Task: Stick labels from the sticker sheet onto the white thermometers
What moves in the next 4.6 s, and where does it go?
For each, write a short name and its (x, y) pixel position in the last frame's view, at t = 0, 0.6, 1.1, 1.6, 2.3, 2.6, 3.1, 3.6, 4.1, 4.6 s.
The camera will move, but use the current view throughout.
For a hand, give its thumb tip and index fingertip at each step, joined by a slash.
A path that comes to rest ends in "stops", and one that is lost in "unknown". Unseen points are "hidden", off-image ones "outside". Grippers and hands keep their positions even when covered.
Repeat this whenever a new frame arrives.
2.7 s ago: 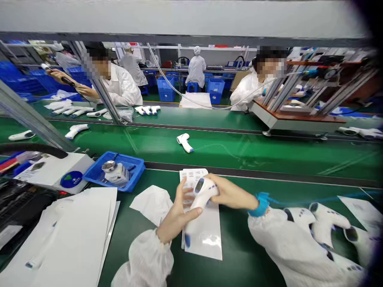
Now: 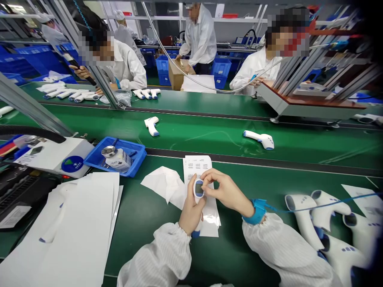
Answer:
white and blue thermometer: (260, 139) (260, 139) (260, 139) (260, 139) (260, 139) (260, 139) (260, 139) (260, 139) (202, 133) (244, 184)
right hand: (205, 188)/(205, 190) (203, 184)/(203, 185) (202, 182)/(202, 185) (201, 182)/(201, 184) (204, 177)/(203, 181) (204, 178)/(204, 181) (199, 190)/(197, 180) (201, 176)/(201, 180) (203, 139)/(211, 131) (250, 172)/(241, 166)

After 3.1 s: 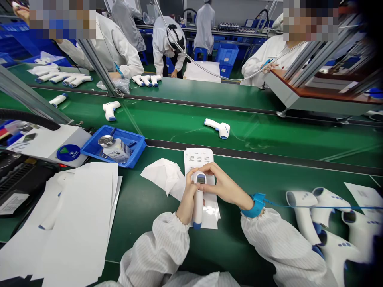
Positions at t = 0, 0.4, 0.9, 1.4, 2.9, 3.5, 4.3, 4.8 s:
white and blue thermometer: (199, 194) (196, 195) (192, 198) (192, 197) (199, 195) stops
white and blue thermometer: (219, 127) (219, 127) (205, 125) (245, 179) (260, 182) stops
left hand: (199, 182)/(197, 170) (200, 187)/(196, 171) (200, 202)/(187, 164) (196, 186)/(189, 167) (207, 203)/(198, 170) (207, 202)/(198, 170) (203, 190)/(197, 170) (203, 191)/(197, 170)
right hand: (199, 184)/(198, 173) (203, 170)/(202, 174) (205, 131)/(214, 123) (252, 167)/(243, 160) (203, 183)/(205, 181) (202, 183)/(205, 181) (203, 176)/(204, 173) (204, 177)/(204, 174)

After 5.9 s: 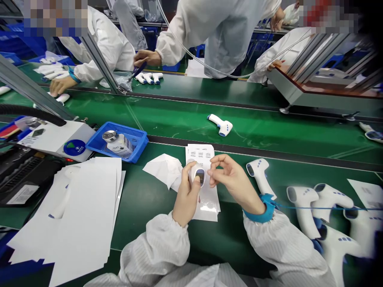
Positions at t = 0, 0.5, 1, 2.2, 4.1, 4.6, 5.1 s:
white and blue thermometer: (197, 180) (200, 183) (227, 115) (167, 101) stops
white and blue thermometer: (221, 124) (221, 124) (221, 124) (194, 184) stops
left hand: (198, 176)/(195, 163) (207, 191)/(196, 162) (199, 182)/(205, 175) (200, 174)/(187, 162) (202, 182)/(192, 161) (195, 176)/(190, 163) (196, 175)/(190, 163)
right hand: (208, 170)/(211, 163) (205, 171)/(204, 168) (223, 127)/(231, 121) (203, 162)/(200, 164) (199, 167)/(198, 169) (198, 167)/(198, 169) (193, 173)/(193, 165)

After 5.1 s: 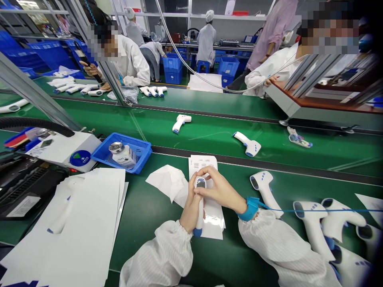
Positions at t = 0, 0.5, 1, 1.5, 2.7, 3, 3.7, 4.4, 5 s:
white and blue thermometer: (200, 199) (201, 203) (208, 197) (222, 133) (180, 121) stops
white and blue thermometer: (248, 144) (248, 144) (248, 144) (248, 144) (183, 177) (187, 175) (209, 203) stops
left hand: (201, 188)/(194, 174) (200, 192)/(193, 174) (192, 183)/(191, 167) (197, 184)/(195, 173) (192, 169)/(178, 155) (194, 169)/(184, 154) (213, 199)/(201, 179) (213, 201)/(202, 179) (213, 205)/(202, 179)
right hand: (197, 186)/(197, 178) (199, 184)/(199, 175) (194, 197)/(198, 173) (209, 136)/(218, 127) (198, 173)/(196, 175) (196, 172)/(196, 175) (212, 193)/(211, 195) (210, 190)/(208, 191) (210, 189)/(209, 190)

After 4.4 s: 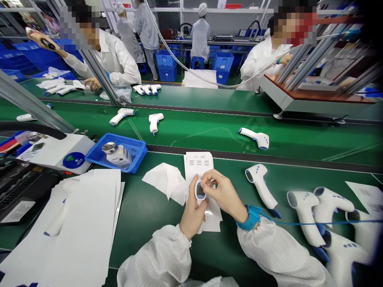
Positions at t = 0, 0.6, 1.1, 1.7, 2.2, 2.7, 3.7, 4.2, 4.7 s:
white and blue thermometer: (200, 199) (200, 199) (200, 200) (199, 200) (202, 200) (198, 198) (199, 199) (200, 203) (204, 141)
left hand: (208, 196)/(197, 175) (208, 200)/(197, 175) (202, 193)/(195, 176) (203, 200)/(192, 177) (198, 186)/(196, 176) (199, 186)/(196, 177) (201, 186)/(197, 177) (211, 204)/(197, 178) (201, 184)/(197, 171)
right hand: (205, 186)/(203, 187) (204, 184)/(203, 186) (205, 185)/(204, 186) (198, 191)/(196, 180) (206, 183)/(209, 189) (205, 181)/(207, 186) (203, 182)/(209, 185) (203, 179)/(200, 181) (205, 154)/(208, 151)

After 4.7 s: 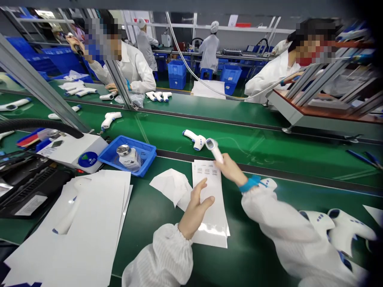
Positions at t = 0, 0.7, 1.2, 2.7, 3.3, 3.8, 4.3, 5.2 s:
white and blue thermometer: (215, 151) (219, 128) stops
white and blue thermometer: (195, 140) (180, 145) (202, 206) (206, 200) stops
left hand: (212, 194)/(207, 180) (177, 189)/(164, 167) (213, 196)/(195, 181) (215, 191)/(200, 175) (217, 193)/(203, 174) (216, 197)/(205, 174) stops
right hand: (214, 163)/(217, 160) (191, 151)/(188, 142) (219, 174)/(218, 172) (216, 175)/(215, 176) (215, 187)/(215, 189) (214, 185)/(215, 187) stops

